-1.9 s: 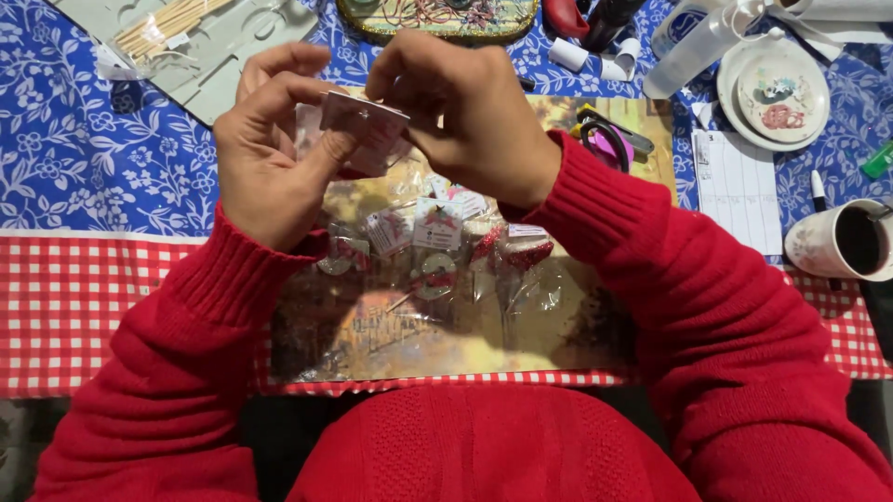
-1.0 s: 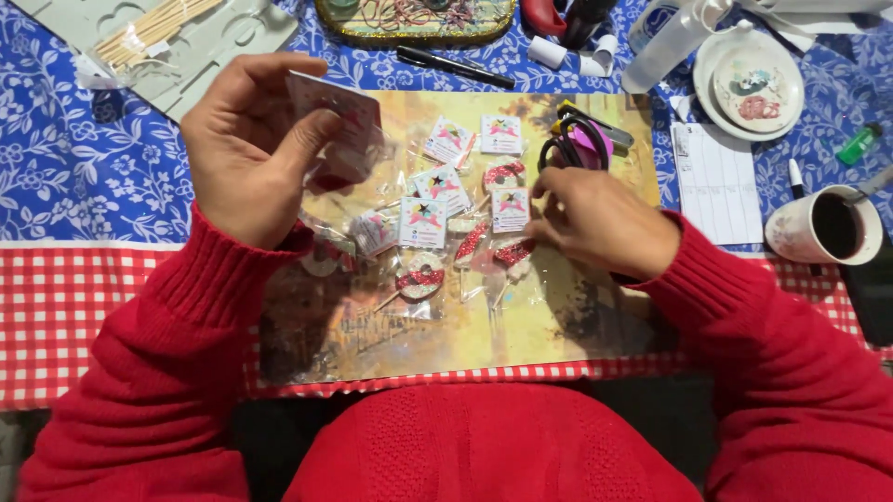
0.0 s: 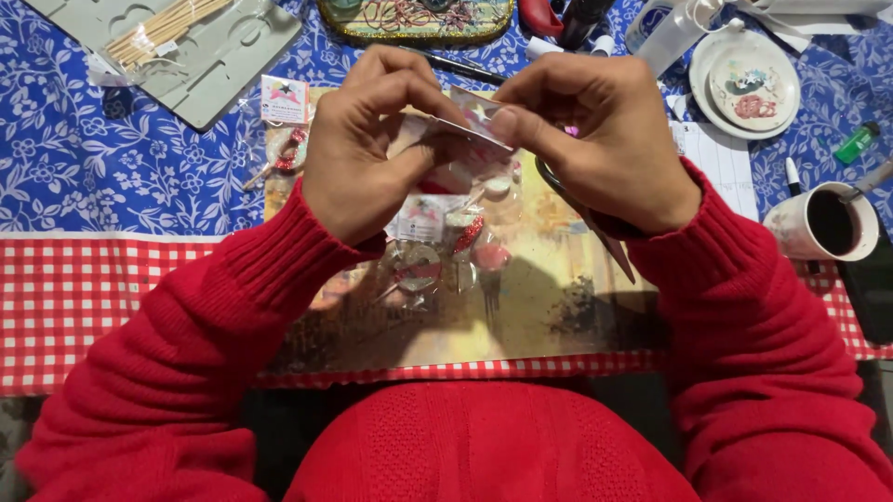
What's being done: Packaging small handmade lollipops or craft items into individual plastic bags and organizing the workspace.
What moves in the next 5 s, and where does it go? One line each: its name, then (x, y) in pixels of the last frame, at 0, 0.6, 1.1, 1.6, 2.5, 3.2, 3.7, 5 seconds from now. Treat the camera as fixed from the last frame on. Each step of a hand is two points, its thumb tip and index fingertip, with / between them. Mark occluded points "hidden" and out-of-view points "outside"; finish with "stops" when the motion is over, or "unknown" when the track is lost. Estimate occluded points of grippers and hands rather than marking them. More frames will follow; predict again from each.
bunch of bagged lollipops: (444, 153) (338, 82) (326, 85) (327, 124) (401, 136) (372, 117) (368, 116) (410, 167)
bagged red and white lollipop: (344, 245) (344, 245) (359, 253) (414, 177) hidden hidden hidden hidden
bagged red and white lollipop: (417, 250) (417, 250) (417, 250) (417, 250) (417, 250) (426, 250) (403, 262) (403, 262)
left hand: (435, 151)/(455, 123) (318, 59)/(302, 21) (298, 59)/(271, 52) (295, 114)/(295, 64) (383, 114)/(389, 87) (351, 93)/(357, 64) (334, 102)/(352, 63) (389, 149)/(407, 121)
right hand: (497, 120)/(495, 111) (381, 242)/(375, 202) (406, 235)/(388, 222) (426, 142)/(420, 132) (461, 105)/(453, 83) (437, 214)/(445, 207) (471, 146)/(445, 127) (503, 118)/(505, 97)

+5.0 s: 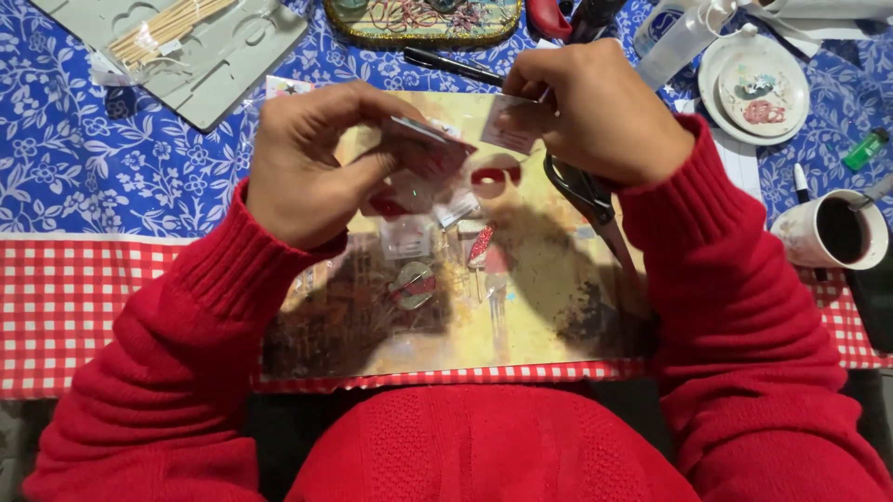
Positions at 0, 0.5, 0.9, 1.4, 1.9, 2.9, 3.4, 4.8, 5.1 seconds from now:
bunch of bagged lollipops: (419, 167) (432, 185) (408, 161) (396, 148) (435, 195) (378, 152) (357, 134) (385, 168) (281, 119)
bagged red and white lollipop: (500, 153) (449, 140) hidden hidden hidden hidden hidden hidden hidden
bagged red and white lollipop: (469, 227) (469, 227) (469, 227) (474, 211) (472, 116) hidden hidden hidden hidden
left hand: (398, 149)/(416, 121) (425, 166)/(433, 149) (389, 139)/(395, 114) (379, 128)/(381, 98) (418, 184)/(435, 153) (351, 134)/(343, 48) (335, 105)/(333, 66) (365, 148)/(378, 122) (242, 73)/outside
right hand: (511, 119)/(513, 98) (463, 140)/(479, 120) (470, 168)/(469, 163) (470, 184)/(487, 177) (481, 110)/(490, 92) (447, 140)/(463, 115) (435, 167)/(463, 125) (429, 109)/(411, 101) (390, 50)/(394, 64)

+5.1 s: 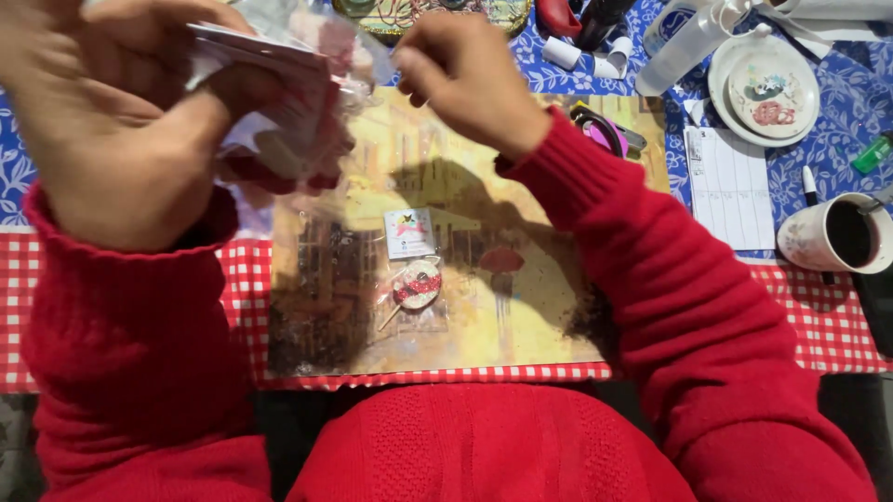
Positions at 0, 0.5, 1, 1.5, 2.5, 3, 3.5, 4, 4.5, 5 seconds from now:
bunch of bagged lollipops: (286, 114) (291, 126) (325, 127) (326, 128) (414, 202) (336, 144) (286, 123) (241, 105) (358, 164) (419, 195)
bagged red and white lollipop: (413, 262) (413, 262) (421, 276) (414, 290) (425, 141) hidden hidden hidden hidden hidden
bagged red and white lollipop: (298, 113) (298, 113) (298, 113) (298, 113) (298, 113) (305, 156) (307, 173) (309, 181) (429, 49) (449, 132)
left hand: (248, 68)/outside (246, 96)/(214, 67) (319, 110)/(295, 69) (317, 109)/(294, 71) (403, 178)/(420, 117) (323, 137)/(319, 97) unknown
right hand: (396, 47)/(399, 61) (397, 245)/(413, 213) (412, 251)/(429, 216) (409, 275)/(424, 218) (462, 168)/(450, 132) (429, 77)/(410, 59) (322, 101)/(328, 88) (335, 111)/(317, 99) (445, 30)/(451, 18) (470, 156)/(458, 137)

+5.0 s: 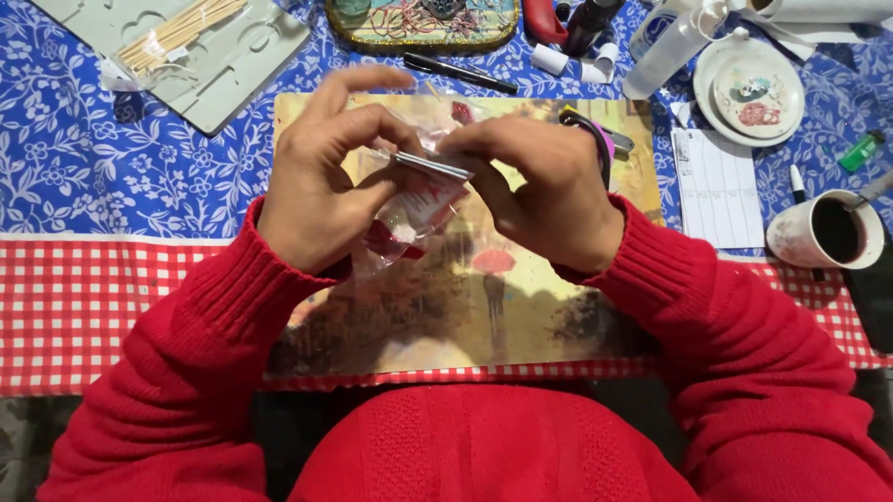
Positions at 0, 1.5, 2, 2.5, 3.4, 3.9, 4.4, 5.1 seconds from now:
bunch of bagged lollipops: (416, 202) hidden hidden (44, 119) stops
long clear plastic skewer bag: (170, 38) (170, 38) (170, 38) (170, 38) (196, 1) (183, 9) outside (448, 172)
bundle of wooden skewers: (179, 31) (179, 31) (179, 31) (179, 31) outside outside outside (458, 175)
right hand: (466, 162)/(453, 143) (505, 186)/(503, 153) (499, 195)/(493, 164) (499, 190)/(492, 172) (486, 206)/(477, 191) (481, 202)/(471, 187) (490, 193)/(479, 178) (517, 146)/(511, 138)

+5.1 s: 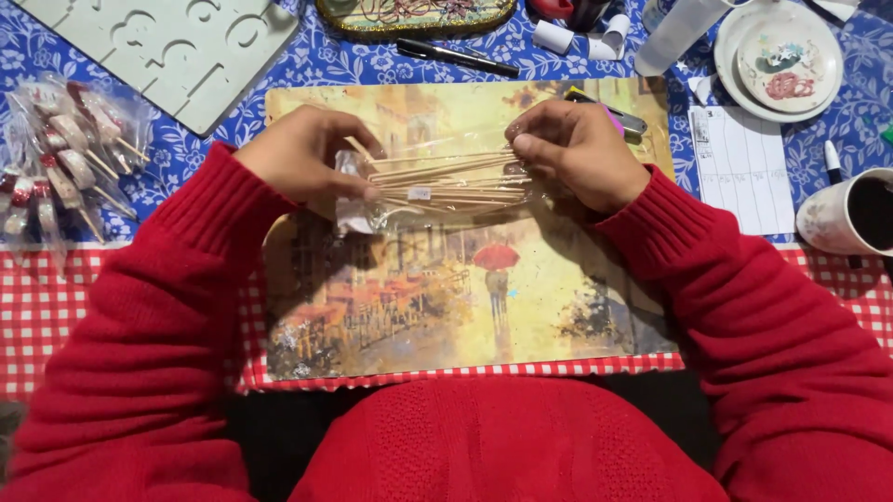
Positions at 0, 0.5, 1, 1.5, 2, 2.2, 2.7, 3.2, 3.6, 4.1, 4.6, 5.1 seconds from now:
long clear plastic skewer bag: (435, 179) (433, 163) (414, 127) (395, 80) (358, 46) (356, 46) (301, 57) (226, 104) (339, 75) (403, 195) (420, 212) (408, 212)
bundle of wooden skewers: (446, 181) (443, 163) (421, 128) (408, 81) (371, 46) (365, 45) (312, 56) (336, 65) (358, 74) (403, 197) (435, 215) (430, 218)
left hand: (376, 195)/(381, 159) (375, 149)/(377, 117) (340, 95)/(339, 82) (324, 89)/(324, 83) (289, 70)/(285, 64) (284, 65)/(283, 58) (241, 29)/(233, 23) (243, 16)/(230, 1) (278, 18)/(279, 4) (310, 162)/(307, 152) (307, 141)/(344, 154) (291, 133)/(323, 158)
right hand: (517, 146)/(512, 137) (521, 139)/(515, 130) (565, 110)/(597, 73) (462, 231)/(454, 206) unknown

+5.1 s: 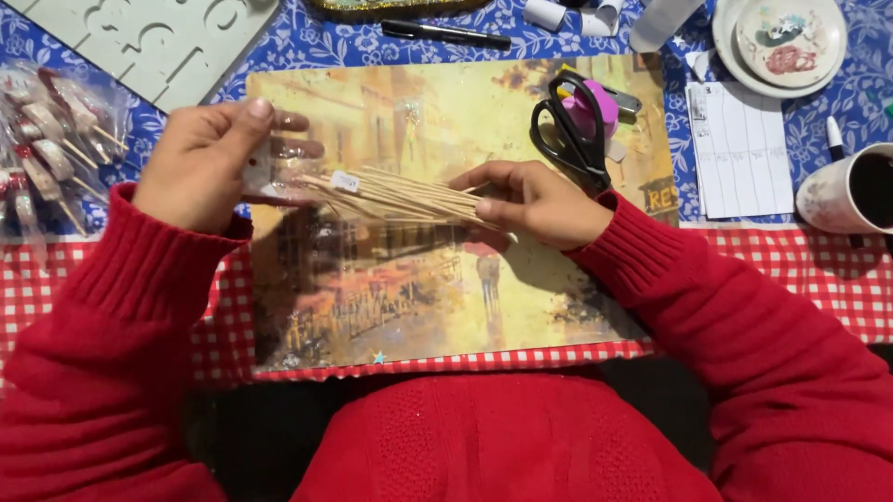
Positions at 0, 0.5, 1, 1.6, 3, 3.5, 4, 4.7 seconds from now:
long clear plastic skewer bag: (380, 192) (387, 197) (376, 157) (360, 150) (193, 201) (201, 193) (207, 186) (356, 70)
bundle of wooden skewers: (405, 198) (427, 196) (433, 182) (440, 181) (430, 195) (428, 199) (427, 188) (427, 188)
left hand: (263, 109)/(301, 136) (282, 161)/(281, 162) (297, 84)/(287, 99) (270, 87)/(275, 75) (38, 160)/(69, 172) unknown
right hand: (475, 207)/(451, 193) (490, 187)/(496, 174) (494, 172)/(488, 166) (481, 201)/(488, 176) (461, 206)/(457, 185) (413, 212)/(419, 199) (448, 155)/(434, 147) (505, 116)/(535, 100)

